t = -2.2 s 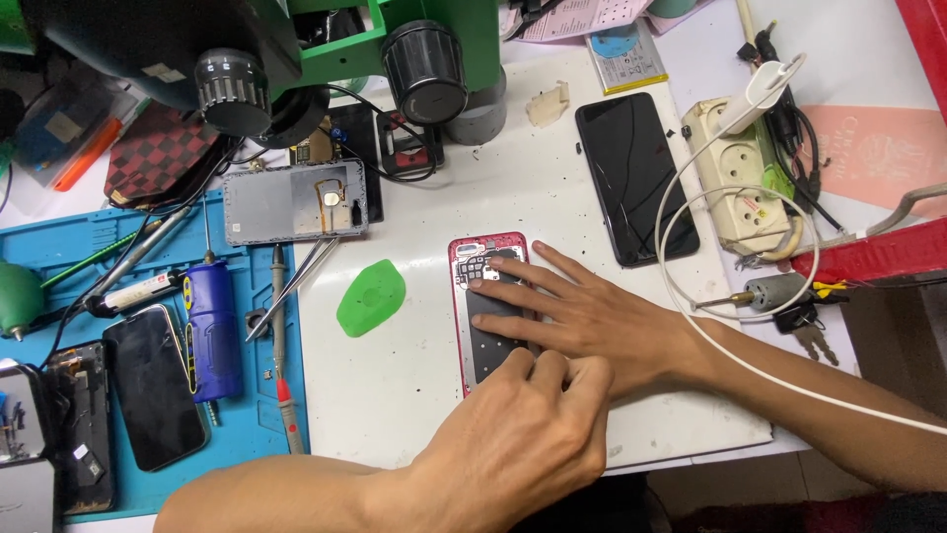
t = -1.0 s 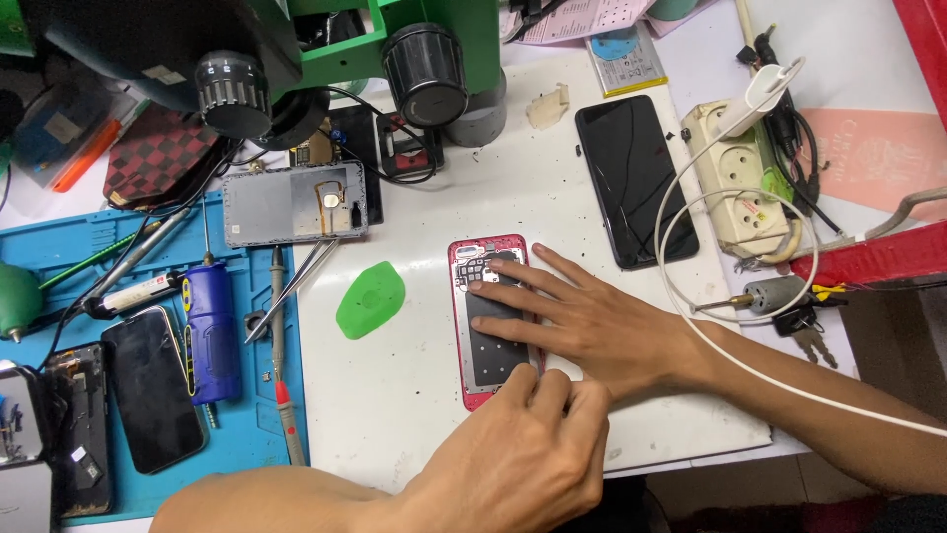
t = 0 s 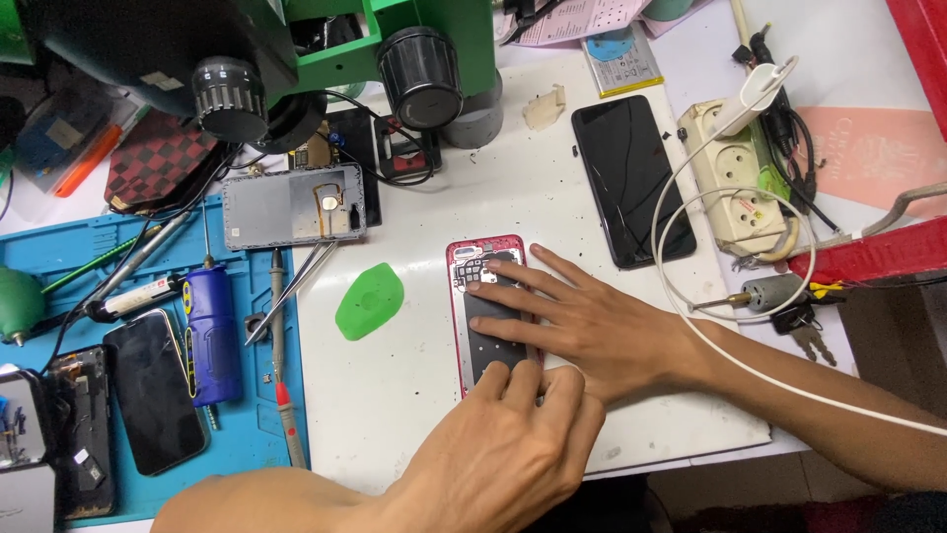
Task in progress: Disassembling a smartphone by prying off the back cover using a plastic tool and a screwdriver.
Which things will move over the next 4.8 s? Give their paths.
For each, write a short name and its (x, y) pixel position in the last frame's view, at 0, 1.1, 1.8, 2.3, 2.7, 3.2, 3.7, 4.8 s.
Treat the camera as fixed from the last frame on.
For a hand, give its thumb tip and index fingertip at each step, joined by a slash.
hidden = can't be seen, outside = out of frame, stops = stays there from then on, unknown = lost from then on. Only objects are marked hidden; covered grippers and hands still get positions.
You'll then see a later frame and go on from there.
left hand: (564, 414)/(564, 404) (555, 403)/(553, 411) (548, 396)/(542, 403) (534, 388)/(529, 387) (534, 390)/(550, 379) (542, 405)/(553, 402) (530, 396)/(543, 391) (505, 398)/(531, 387)
right hand: (530, 371)/(476, 327) (527, 390)/(477, 327) (531, 399)/(474, 328) (535, 395)/(475, 326) (528, 389)/(476, 330) (532, 385)/(473, 328) (535, 393)/(475, 328) (537, 396)/(475, 331)

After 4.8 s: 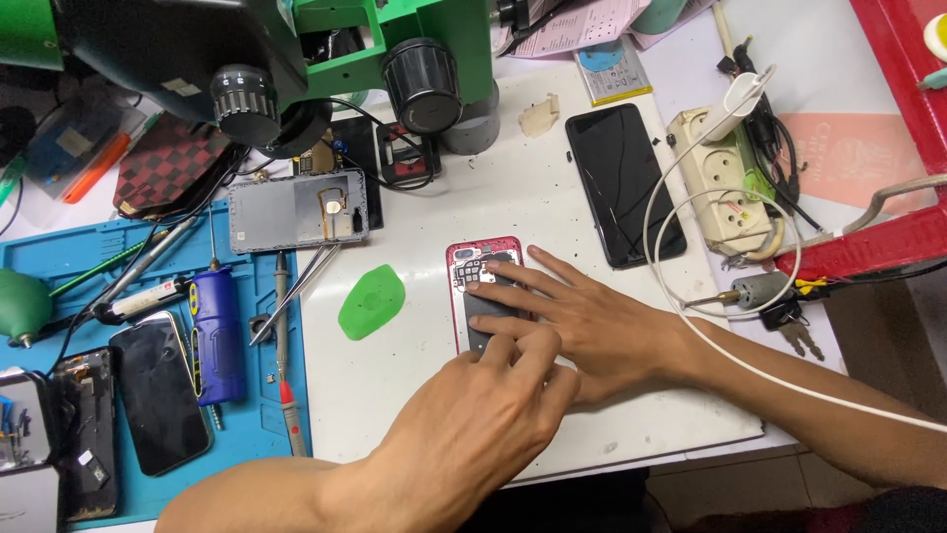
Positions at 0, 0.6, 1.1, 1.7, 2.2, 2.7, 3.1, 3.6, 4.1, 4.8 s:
left hand: (506, 393)/(530, 381) (508, 372)/(515, 384) (518, 376)/(520, 385) (517, 373)/(521, 382) (520, 375)/(522, 384) (505, 373)/(510, 393) (511, 373)/(519, 384) (514, 382)/(512, 397) (508, 386)/(510, 393) (506, 381)/(511, 385)

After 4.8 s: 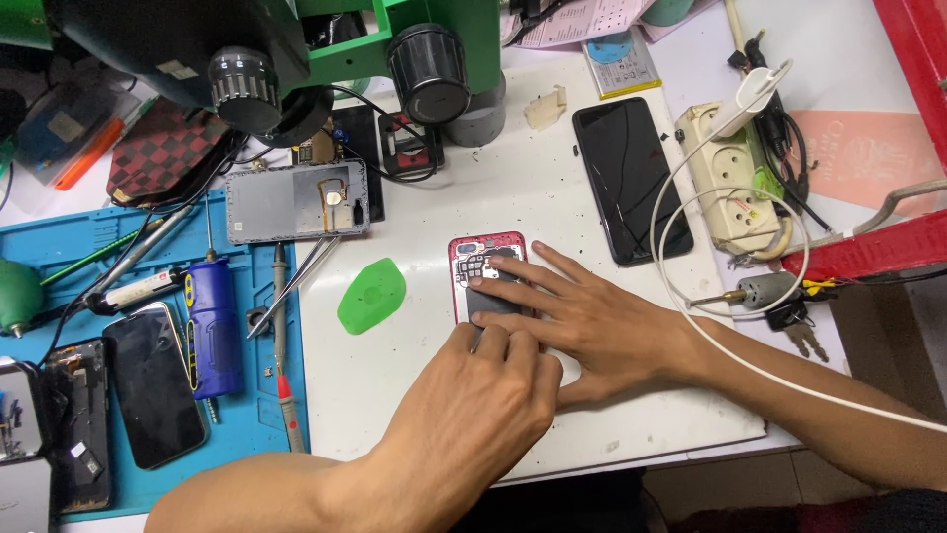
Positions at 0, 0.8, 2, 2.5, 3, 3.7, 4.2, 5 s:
left hand: (509, 378)/(513, 383) (506, 377)/(513, 385) (516, 378)/(520, 375) (522, 370)/(526, 362) (516, 371)/(520, 367) (511, 360)/(516, 360) (455, 336)/(469, 336) (465, 391)/(464, 403)
right hand: (530, 395)/(477, 318) (532, 396)/(475, 319) (534, 398)/(479, 316) (536, 392)/(482, 315) (535, 395)/(481, 315) (526, 404)/(478, 316) (521, 325)/(530, 318) (517, 381)/(503, 328)

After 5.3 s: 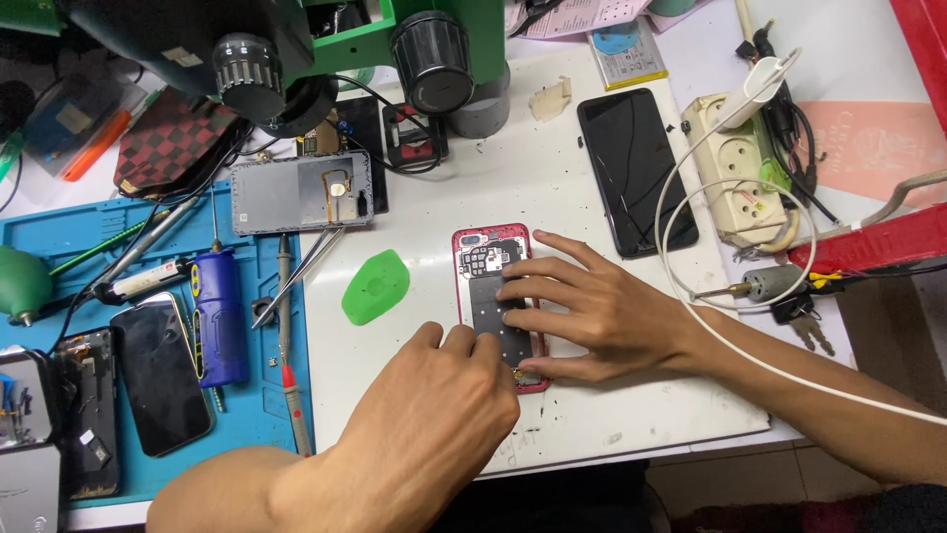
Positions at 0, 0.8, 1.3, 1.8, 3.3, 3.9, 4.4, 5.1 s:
left hand: (472, 386)/(468, 402) (492, 397)/(495, 393) (495, 390)/(495, 394) (492, 392)/(490, 396) (513, 398)/(502, 406) (515, 382)/(511, 383) (494, 394)/(490, 424) (478, 390)/(480, 418)
right hand: (519, 371)/(508, 322) (521, 367)/(510, 322) (521, 365)/(510, 324) (521, 367)/(510, 322) (524, 387)/(529, 360) (523, 384)/(532, 364) (516, 369)/(520, 357) (517, 374)/(521, 360)

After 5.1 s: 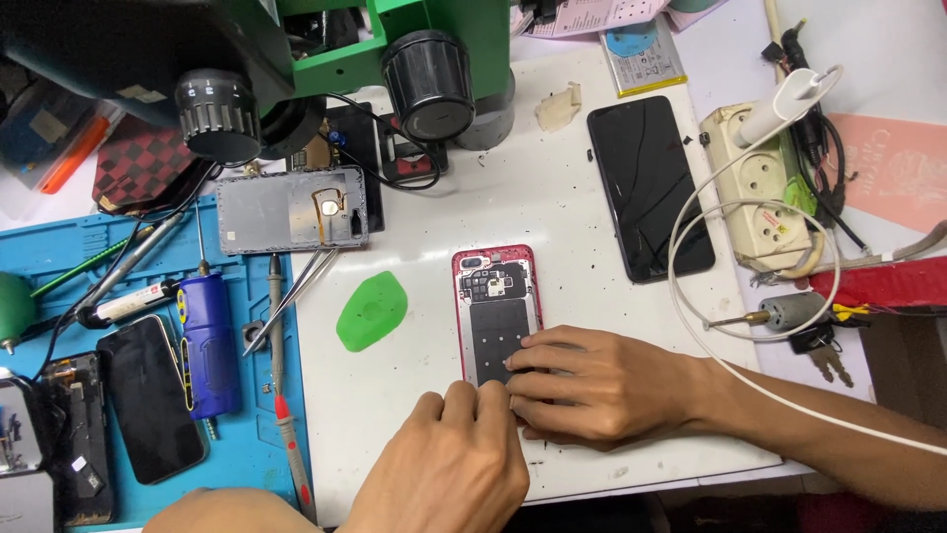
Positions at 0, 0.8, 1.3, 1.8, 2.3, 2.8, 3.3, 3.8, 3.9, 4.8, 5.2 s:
small silver screwdriver: hidden hidden hidden hidden (439, 446) (464, 406) (478, 410) (360, 356) (359, 350) (358, 373) (358, 373)
left hand: (477, 431)/(479, 458) (489, 438)/(497, 428) (466, 448)/(492, 426) (467, 436)/(473, 434) (443, 371)/(436, 354) (464, 343)/(460, 329) (484, 350)/(473, 339) (420, 283)/(397, 299) (416, 281)/(390, 298) (459, 317)/(458, 264) (465, 338)/(464, 267)
right hand: (518, 421)/(523, 403) (523, 429)/(526, 395) (526, 448)/(513, 395) (523, 453)/(516, 397) (511, 390)/(521, 374) (527, 343)/(539, 341) (517, 362)/(538, 342) (504, 394)/(495, 307) (506, 401)/(496, 306) (532, 448)/(480, 291) (532, 444)/(479, 303)

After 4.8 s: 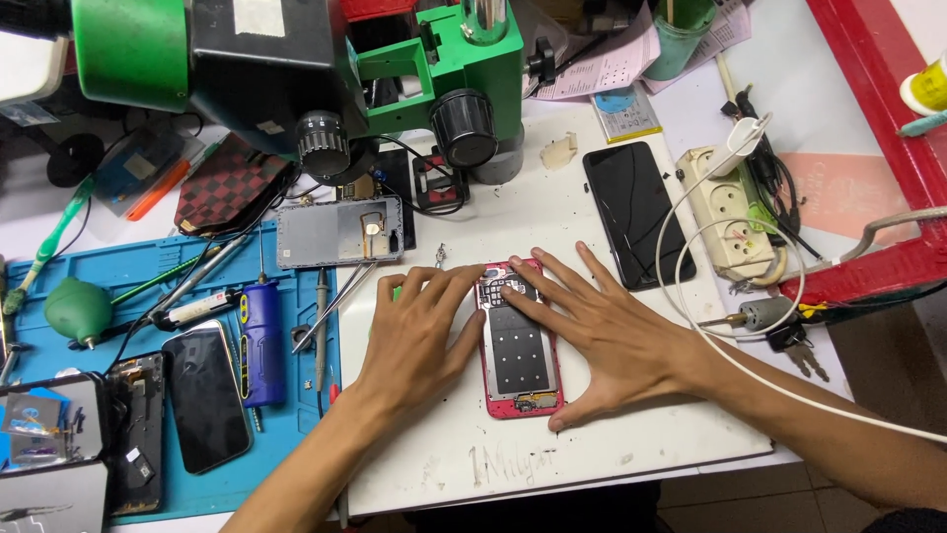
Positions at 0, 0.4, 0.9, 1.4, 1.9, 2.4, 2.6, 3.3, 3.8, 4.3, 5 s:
red smartphone with back cover removed: (518, 338) (519, 338) (517, 336) (484, 308) (530, 298) (532, 303) (532, 289) (543, 292) (550, 293) (545, 301) (544, 304)
left hand: (482, 314)/(482, 269) (488, 327)/(488, 268) (483, 310)/(473, 241) (458, 325)/(443, 295) (483, 321)/(500, 310) (499, 337)/(493, 268) (497, 324)/(487, 255) (534, 381)/(546, 312) (531, 381)/(546, 334) (440, 298)/(442, 294) (394, 345)/(388, 290)
right hand: (547, 434)/(501, 287) (547, 426)/(501, 296) (545, 419)/(511, 317) (557, 317)/(558, 331) (549, 329)/(514, 318) (551, 335)/(512, 319) (553, 326)/(521, 284) (571, 317)/(523, 262) (568, 332)/(535, 254) (554, 356)/(539, 253) (553, 359)/(537, 252)

